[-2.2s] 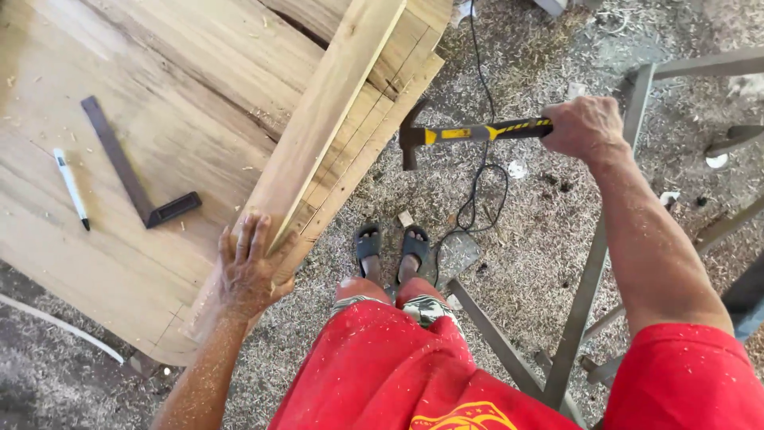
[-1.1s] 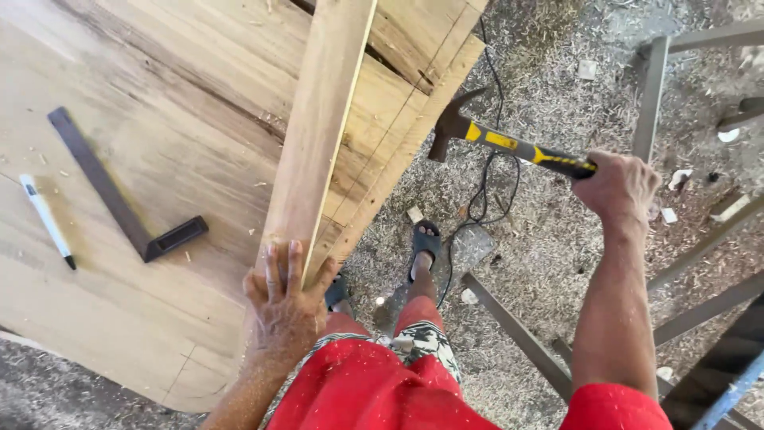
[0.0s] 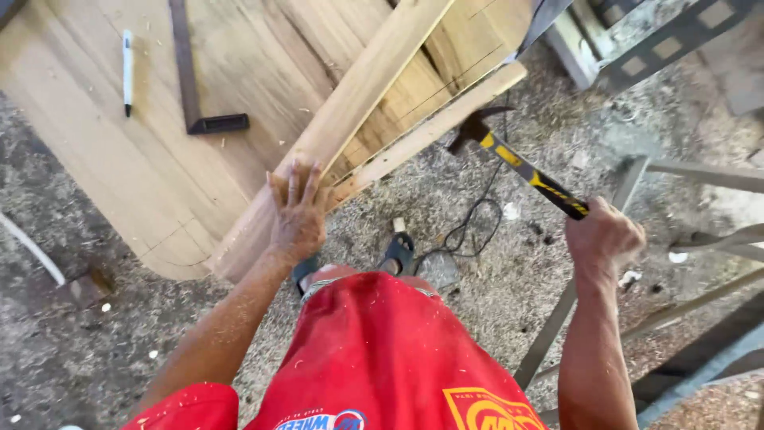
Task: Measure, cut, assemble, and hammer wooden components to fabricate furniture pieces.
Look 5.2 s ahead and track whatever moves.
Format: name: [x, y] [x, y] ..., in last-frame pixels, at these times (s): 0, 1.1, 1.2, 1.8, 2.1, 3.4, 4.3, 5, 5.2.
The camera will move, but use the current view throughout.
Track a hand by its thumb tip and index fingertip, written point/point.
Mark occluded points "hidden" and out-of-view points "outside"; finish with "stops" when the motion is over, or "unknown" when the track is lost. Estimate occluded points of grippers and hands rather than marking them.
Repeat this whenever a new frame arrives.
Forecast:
claw hammer with yellow and black handle: [516, 161] [581, 224] [619, 249] [533, 273] [530, 265] [500, 194] [550, 73] [559, 51] [556, 55]
thin rough wood strip with nails: [424, 134] [285, 88] [257, 102] [280, 118] [205, 72] [335, 127] [328, 128] stops
wide smooth wooden plank: [340, 117] [326, 127] [326, 127] [305, 109] [244, 58] [252, 55] stops
left hand: [321, 213]/[332, 178] [267, 193]/[260, 187] [248, 193]/[231, 180] [270, 173]/[235, 141] [226, 109]/[194, 72] [315, 157]/[307, 137] [308, 158]/[300, 139] [311, 153]/[303, 135] [309, 150]/[301, 131]
right hand: [573, 197]/[586, 217] [499, 270]/[501, 279] [523, 258]/[523, 260] [487, 267]/[487, 277] [480, 267]/[480, 277] [494, 202]/[484, 196] [530, 99]/[553, 71] [538, 82]/[576, 42] [538, 85]/[574, 46]

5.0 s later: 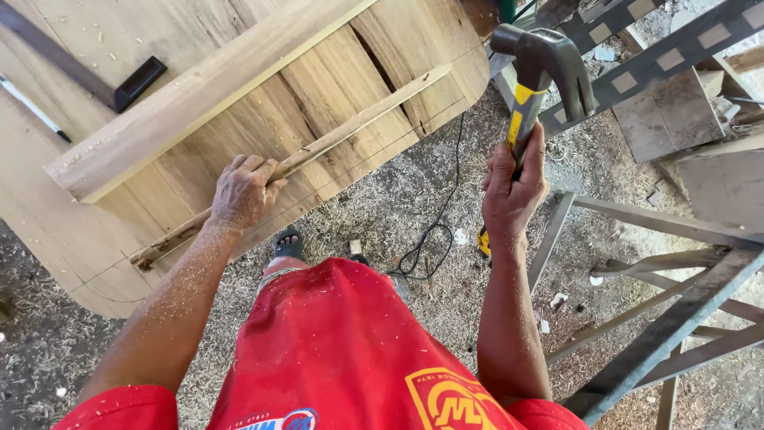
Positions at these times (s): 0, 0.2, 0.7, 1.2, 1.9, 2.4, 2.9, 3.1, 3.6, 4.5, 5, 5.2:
claw hammer with yellow and black handle: [521, 122] [518, 124] [523, 123] [519, 135] [502, 127] [477, 62] [477, 74] [442, 84] [477, 70] [489, 76] [442, 96] [456, 95]
thin rough wood strip with nails: [304, 155] [302, 155] [281, 133] [283, 141] [278, 132] [275, 136] [274, 138] [272, 140] [273, 136] [282, 133] stops
left hand: [282, 184]/[274, 165] [279, 182]/[273, 161] [263, 161]/[254, 141] [266, 163]/[261, 144] [262, 157]/[254, 137] [263, 162]/[256, 141] [262, 161]/[256, 143] [263, 162]/[257, 142] [261, 161]/[255, 142] [264, 161]/[258, 143] [266, 160]/[259, 142] [264, 163]/[256, 148]
right hand: [503, 145]/[534, 116] [502, 147]/[532, 118] [506, 144]/[534, 115] [502, 155]/[527, 128] [486, 147]/[511, 121] [461, 85]/[489, 53] [452, 94]/[480, 71] [444, 91]/[463, 71] [468, 83]/[473, 70] [459, 82]/[468, 85] [447, 98]/[456, 102] [442, 110]/[450, 117]

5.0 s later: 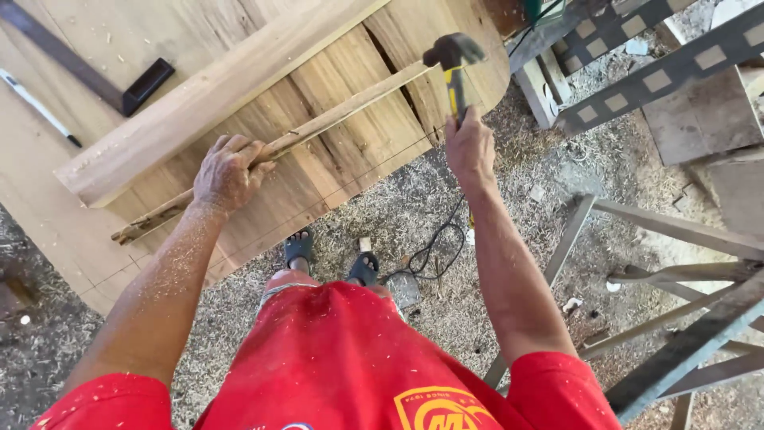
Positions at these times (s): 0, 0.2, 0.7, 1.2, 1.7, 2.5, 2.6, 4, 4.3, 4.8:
claw hammer with yellow and black handle: [457, 102] [472, 101] [462, 97] [412, 130] [377, 157] [342, 157] [360, 149] [333, 141] [335, 155] [435, 247]
thin rough wood strip with nails: [292, 139] [291, 143] [295, 138] [291, 141] [289, 135] [279, 144] [275, 147] [271, 148] [272, 150] [280, 143]
left hand: [272, 167]/[265, 148] [270, 170]/[262, 154] [274, 169]/[265, 151] [274, 169]/[263, 150] [280, 151]/[254, 127] [277, 158]/[260, 132] [275, 161]/[254, 137] [278, 156]/[248, 128] [277, 156]/[246, 128] [67, 275]/[31, 261]
right hand: [462, 103]/[472, 108] [456, 116]/[465, 123] [440, 113]/[451, 110] [402, 151]/[419, 134] [370, 181]/[382, 181] [343, 183]/[355, 185] [340, 187]/[347, 189] [338, 178]/[357, 182] [341, 186]/[362, 188] [418, 273]/[427, 272]

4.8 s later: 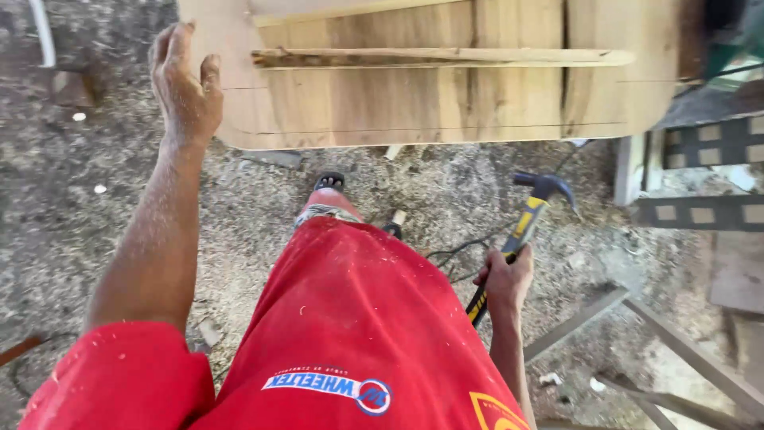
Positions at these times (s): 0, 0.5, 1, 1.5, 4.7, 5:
claw hammer with yellow and black handle: [522, 229] [376, 136] [275, 59] [257, 93] hidden [468, 200]
thin rough wood strip with nails: [442, 57] [443, 60] [419, 57] [419, 66] [456, 72] [456, 72]
left hand: [209, 58]/[194, 24] [264, 65]/[261, 57] [263, 71]/[261, 52] [269, 71]/[265, 52] [539, 47]/[543, 39] [539, 56]/[562, 38]
right hand: [490, 245]/[498, 249] [369, 169]/[376, 162] [268, 105]/[290, 100] [274, 114]/[297, 92] unknown

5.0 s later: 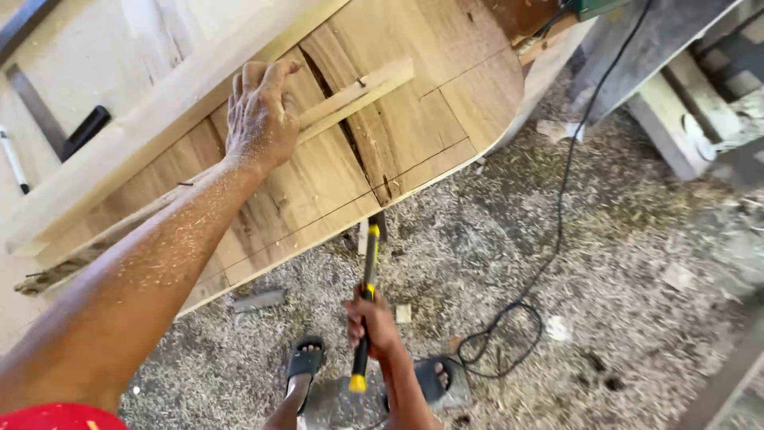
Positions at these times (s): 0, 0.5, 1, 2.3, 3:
claw hammer with yellow and black handle: [369, 284] [374, 301] outside outside outside
wide smooth wooden plank: [179, 102] [179, 102] [179, 102] [179, 102] [204, 90]
left hand: [285, 100]/[295, 66] [289, 109]/[293, 61] [308, 87]/[309, 58] [300, 192]/[282, 168] [127, 212]/[122, 193]
right hand: [352, 308]/[361, 302] [353, 330]/[367, 324] outside outside outside

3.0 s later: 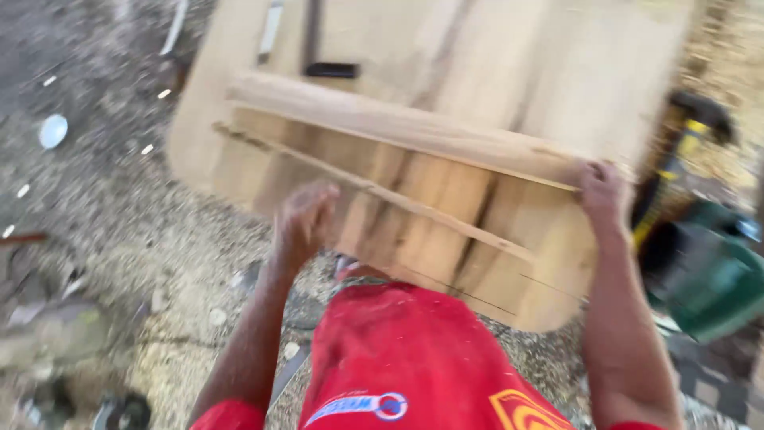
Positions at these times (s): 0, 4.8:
wide smooth wooden plank: [412, 129] [388, 224]
left hand: [329, 207]/[335, 194] [198, 165]/[203, 153]
right hand: [582, 166]/[581, 167] [547, 307]/[545, 308]

